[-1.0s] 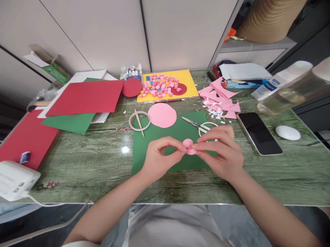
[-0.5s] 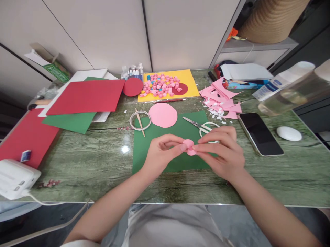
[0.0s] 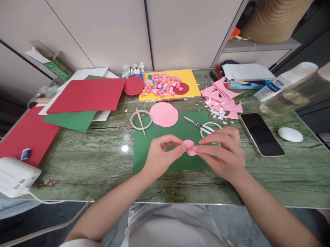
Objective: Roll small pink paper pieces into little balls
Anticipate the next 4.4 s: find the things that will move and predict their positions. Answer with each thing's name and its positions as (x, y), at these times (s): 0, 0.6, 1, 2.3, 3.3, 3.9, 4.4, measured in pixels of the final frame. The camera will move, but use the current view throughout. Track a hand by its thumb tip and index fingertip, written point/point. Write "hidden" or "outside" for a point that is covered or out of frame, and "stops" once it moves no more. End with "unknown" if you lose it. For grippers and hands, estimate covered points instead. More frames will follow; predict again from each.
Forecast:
small rolled pink paper piece: (190, 148) (189, 147) (188, 147) (188, 149) (181, 142) (181, 139) (192, 173)
left hand: (189, 146)/(187, 149) (187, 147)/(189, 149) (186, 147)/(188, 149) (191, 152)/(191, 154) (182, 145)/(182, 146) (184, 141)/(182, 138) (194, 176)/(196, 170)
right hand: (196, 148)/(193, 149) (194, 146)/(193, 148) (193, 146)/(192, 148) (188, 151)/(190, 152) (183, 142)/(184, 142) (184, 140)/(187, 142) (171, 126)/(171, 126)

